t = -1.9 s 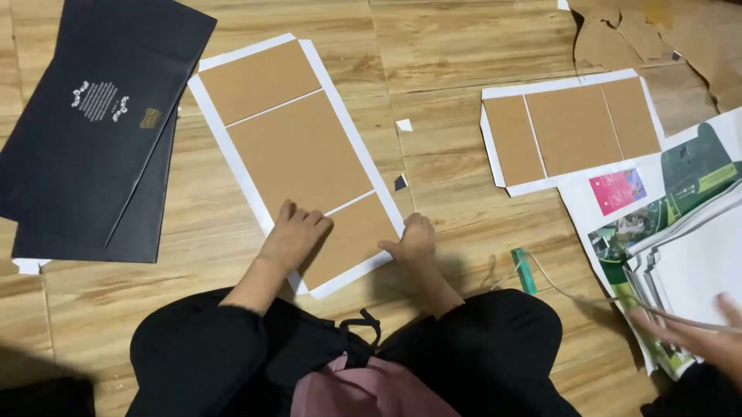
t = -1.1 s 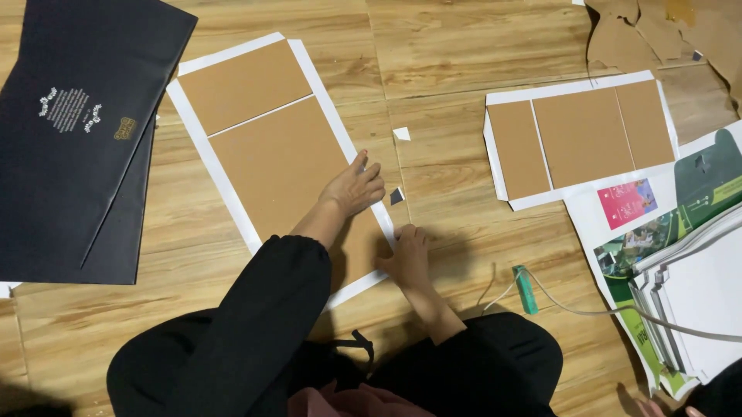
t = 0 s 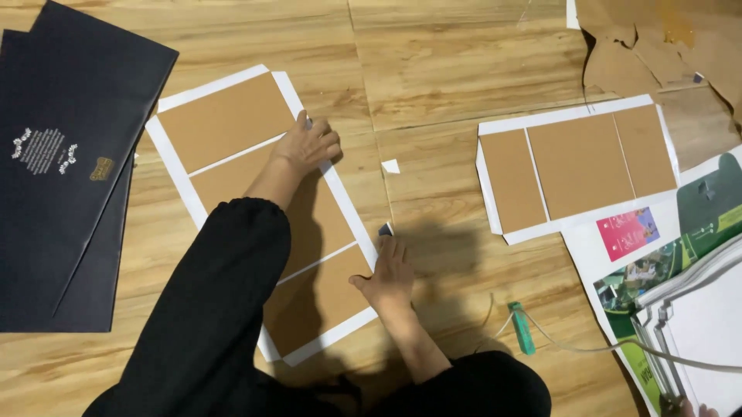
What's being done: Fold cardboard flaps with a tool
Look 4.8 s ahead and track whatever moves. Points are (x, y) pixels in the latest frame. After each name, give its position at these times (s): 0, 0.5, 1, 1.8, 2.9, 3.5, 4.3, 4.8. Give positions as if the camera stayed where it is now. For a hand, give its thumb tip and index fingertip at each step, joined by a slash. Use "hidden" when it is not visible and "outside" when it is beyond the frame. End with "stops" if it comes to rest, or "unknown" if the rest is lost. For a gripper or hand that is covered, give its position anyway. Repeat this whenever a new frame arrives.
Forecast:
three-panel cardboard cover with paper flaps: (272, 208) (274, 208) (273, 205) (272, 206) (267, 212) (267, 221) (264, 221) (261, 220)
left hand: (312, 151)/(330, 148) (298, 151)/(323, 143) (282, 178)/(323, 132) (281, 175)/(320, 133) (290, 141)/(304, 145) (287, 207)/(328, 184) (303, 192)/(318, 192) (300, 251)/(339, 218)
right hand: (350, 281)/(383, 245) (355, 265)/(385, 231) (351, 262)/(374, 227) (345, 269)/(362, 234) (344, 267)/(363, 225) (345, 272)/(362, 239) (344, 280)/(356, 245) (347, 280)/(346, 247)

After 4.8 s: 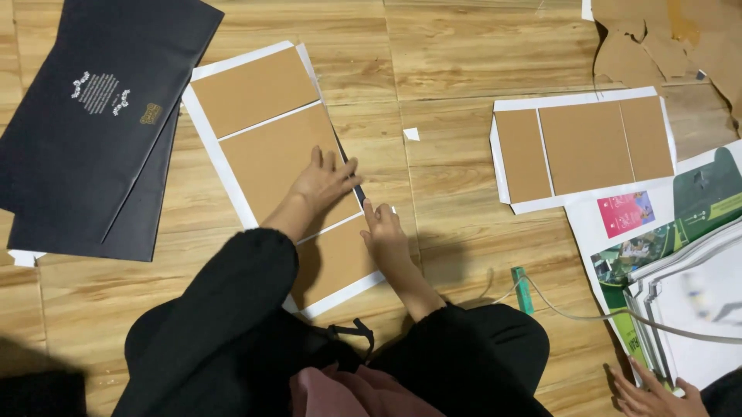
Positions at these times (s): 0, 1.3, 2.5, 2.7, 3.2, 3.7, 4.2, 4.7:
small green creasing tool: (522, 291) (522, 291) (392, 256) (395, 270) (372, 210) (380, 245) (344, 153) (346, 177)
left hand: (323, 206)/(361, 178) (333, 212)/(360, 193) (323, 215)/(355, 194) (316, 230)/(354, 194) (317, 241)/(349, 188) (321, 220)/(351, 181) (317, 239)/(350, 184) (317, 241)/(336, 177)
right hand: (365, 237)/(367, 204) (524, 276)/(557, 262) (397, 265)/(397, 252) (401, 274)/(396, 266) (369, 217)/(376, 207) (376, 251)/(383, 245) (348, 168)/(349, 153) (347, 189)/(350, 176)

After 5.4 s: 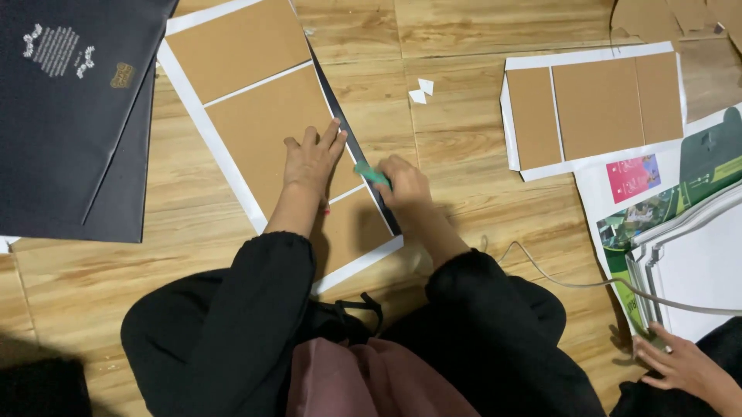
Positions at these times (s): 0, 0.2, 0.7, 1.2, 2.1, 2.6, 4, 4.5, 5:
three-panel cardboard cover with paper flaps: (283, 139) (281, 144) (285, 163) (279, 164) (275, 162) (285, 166) (283, 164) (279, 161) (285, 164)
small green creasing tool: (373, 175) (379, 224) (358, 125) (324, 112) (295, 89) (299, 48) (282, 53) (279, 62) (321, 115)
left hand: (313, 213)/(344, 136) (316, 217)/(343, 139) (320, 228)/(343, 154) (318, 194)/(341, 155) (320, 162)/(326, 156) (328, 162)/(333, 144) (322, 169)/(337, 143) (326, 161)/(334, 149) (325, 187)/(336, 163)
right hand: (375, 188)/(378, 172) (382, 235)/(384, 222) (355, 134)/(365, 121) (330, 129)/(333, 117) (303, 105)/(302, 89) (301, 63)/(307, 49) (286, 56)/(291, 49) (288, 76)/(286, 63) (330, 130)/(330, 119)

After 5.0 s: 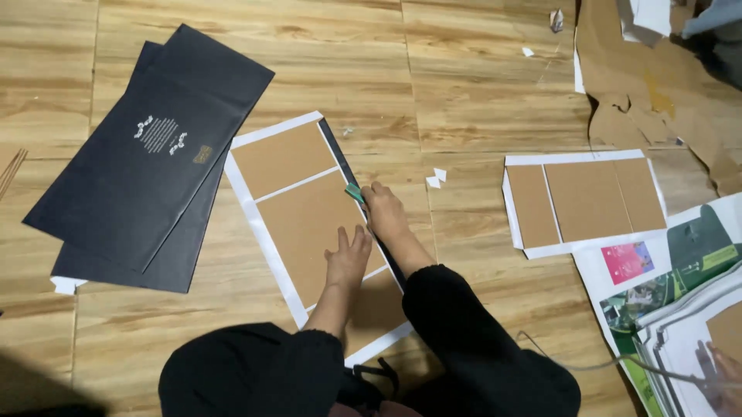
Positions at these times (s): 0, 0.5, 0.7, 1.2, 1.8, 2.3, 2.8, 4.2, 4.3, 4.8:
three-panel cardboard cover with paper flaps: (320, 234) (325, 236) (324, 232) (403, 257) (348, 211) (331, 235) (329, 234) (313, 241) (311, 242) (317, 267)
small green creasing tool: (357, 196) (445, 273) (483, 284) (493, 292) (492, 282) (492, 282) hidden (383, 221) (383, 227) (391, 263)
left hand: (352, 256)/(365, 236) (362, 279)/(393, 240) (386, 261)/(397, 258) (403, 260)/(396, 257) (306, 188)/(269, 174) (372, 243)/(408, 221) (375, 239)/(391, 233) (355, 265)/(362, 213) (354, 265)/(360, 212) (355, 285)/(353, 233)
right hand: (364, 208)/(365, 199) (442, 281)/(453, 262) (476, 279)/(494, 273) (497, 256)/(503, 251) (488, 252)/(439, 257) (403, 293)/(424, 265) (459, 266)/(488, 257) (391, 233)/(384, 213) (395, 238)/(386, 221) (394, 269)/(388, 254)

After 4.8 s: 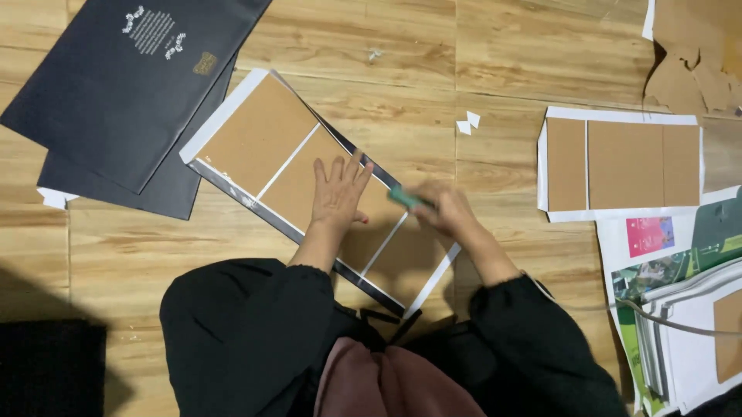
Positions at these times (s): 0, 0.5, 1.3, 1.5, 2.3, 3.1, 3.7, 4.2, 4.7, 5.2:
small green creasing tool: (408, 200) (389, 192) (359, 126) (312, 115) (273, 101) (270, 78) (384, 98) (353, 175) (373, 194) (376, 180)
left hand: (366, 220)/(369, 164) (367, 220)/(356, 150) (347, 223)/(333, 145) (348, 226)/(334, 149) (344, 223)/(328, 155) (341, 229)/(330, 164) (346, 225)/(311, 147) (345, 226)/(308, 151) (346, 228)/(314, 147) (343, 227)/(344, 156)
right hand: (409, 208)/(405, 191) (399, 201)/(391, 186) (358, 142)/(360, 117) (323, 131)/(314, 108) (289, 117)/(278, 95) (275, 93)/(272, 70) (382, 113)/(397, 84) (360, 185)/(359, 177) (378, 202)/(377, 193) (381, 192)/(380, 182)

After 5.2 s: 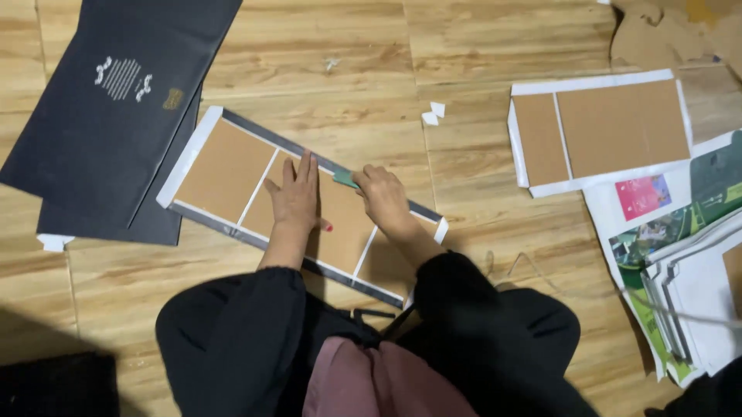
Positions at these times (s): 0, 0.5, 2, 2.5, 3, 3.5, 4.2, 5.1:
three-panel cardboard cover with paper flaps: (306, 211) (306, 211) (315, 192) (291, 197) (284, 209) (276, 212) (270, 209) (263, 209)
small green creasing tool: (348, 181) (372, 189) (482, 232) (482, 232) (482, 232) (482, 232) (396, 141) (414, 234)
left hand: (325, 230)/(314, 163) (327, 232)/(314, 161) (311, 140)/(318, 110) (378, 242)/(381, 209) (385, 200)/(413, 182) (382, 199)/(406, 184) (369, 206)/(397, 185) (367, 201)/(396, 185)
right hand: (356, 191)/(354, 182) (382, 196)/(378, 186) (435, 227)/(442, 220) (409, 218)/(425, 198) (405, 227)/(416, 192) (432, 219)/(443, 187) (398, 154)/(399, 137) (409, 250)/(416, 241)

